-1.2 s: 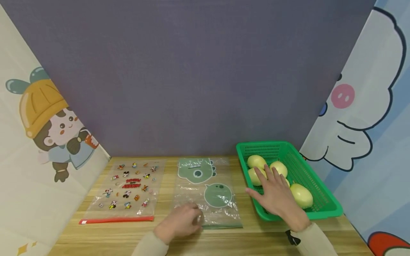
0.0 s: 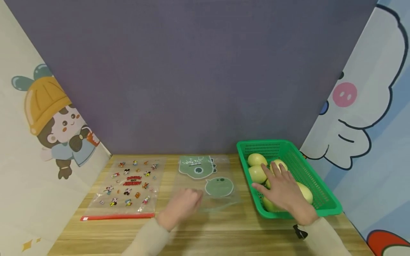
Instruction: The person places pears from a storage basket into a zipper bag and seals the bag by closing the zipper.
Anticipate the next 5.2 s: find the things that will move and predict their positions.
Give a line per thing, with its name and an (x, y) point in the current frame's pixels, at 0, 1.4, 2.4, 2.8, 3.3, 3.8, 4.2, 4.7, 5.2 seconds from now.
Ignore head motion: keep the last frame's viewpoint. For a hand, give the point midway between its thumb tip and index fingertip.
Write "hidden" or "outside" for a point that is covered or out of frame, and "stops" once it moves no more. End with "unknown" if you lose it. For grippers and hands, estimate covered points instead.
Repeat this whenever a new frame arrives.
clear zipper bag with green dinosaur print: (206, 183) (212, 175) (215, 175) (215, 177) (218, 178) (219, 177) (219, 176) (219, 175) (219, 172)
yellow pear: (272, 203) (272, 203) (271, 200) (271, 199) (271, 198) (273, 194) (274, 186) (274, 176) (272, 164)
left hand: (200, 202) (197, 172) (206, 169) (212, 175) (218, 174) (218, 174) (217, 172) (217, 170) (217, 168)
right hand: (261, 176) (273, 178) (269, 198) (268, 201) (269, 203) (270, 191) (272, 181) (272, 169) (273, 157)

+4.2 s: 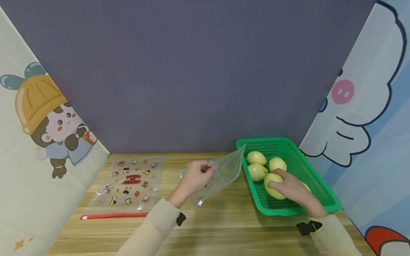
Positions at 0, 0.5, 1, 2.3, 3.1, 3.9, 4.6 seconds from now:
yellow pear: (275, 186) (275, 177) (273, 165) (251, 151) (233, 155) (227, 164) (227, 166)
left hand: (217, 172) (217, 169) (218, 168) (217, 166) (217, 166) (216, 163) (214, 163)
right hand: (272, 180) (273, 168) (273, 156) (252, 143) (232, 148) (224, 164) (225, 168)

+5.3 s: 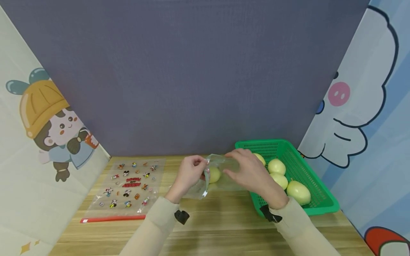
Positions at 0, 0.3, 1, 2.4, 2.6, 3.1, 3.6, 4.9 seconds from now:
right hand: (226, 166) (229, 163) (244, 160) (282, 173) (286, 176) (289, 182) (289, 186) (291, 193)

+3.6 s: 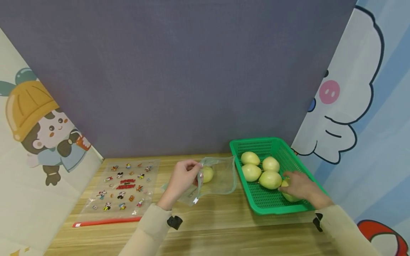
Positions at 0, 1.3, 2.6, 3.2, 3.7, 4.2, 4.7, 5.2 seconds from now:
yellow pear: (290, 191) (287, 190) (288, 176) (286, 174) (281, 170) (276, 166) (268, 162) (257, 163)
right hand: (284, 183) (285, 190) (287, 174) (285, 169) (280, 164) (276, 160) (267, 158) (256, 158)

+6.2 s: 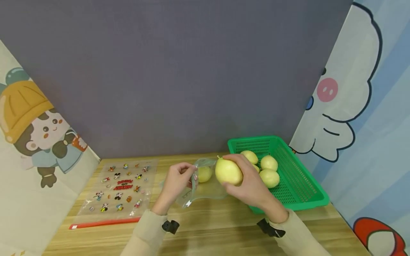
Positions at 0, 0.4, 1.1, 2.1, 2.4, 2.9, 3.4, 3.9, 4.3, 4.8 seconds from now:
yellow pear: (229, 172) (221, 176) (215, 181) (211, 198) (205, 188) stops
right hand: (225, 172) (217, 177) (211, 182) (209, 181) (213, 177) (222, 170) (231, 167) (240, 164) (248, 163) (253, 162)

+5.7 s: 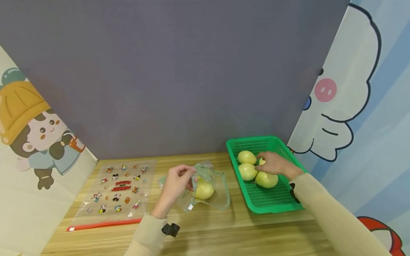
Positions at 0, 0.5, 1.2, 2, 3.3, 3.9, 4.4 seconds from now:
yellow pear: (267, 179) (268, 180) (270, 183) (267, 166) (261, 166) (250, 173) (241, 181)
right hand: (257, 165) (261, 174) (267, 184) (263, 161) (256, 154) (245, 162) (235, 171)

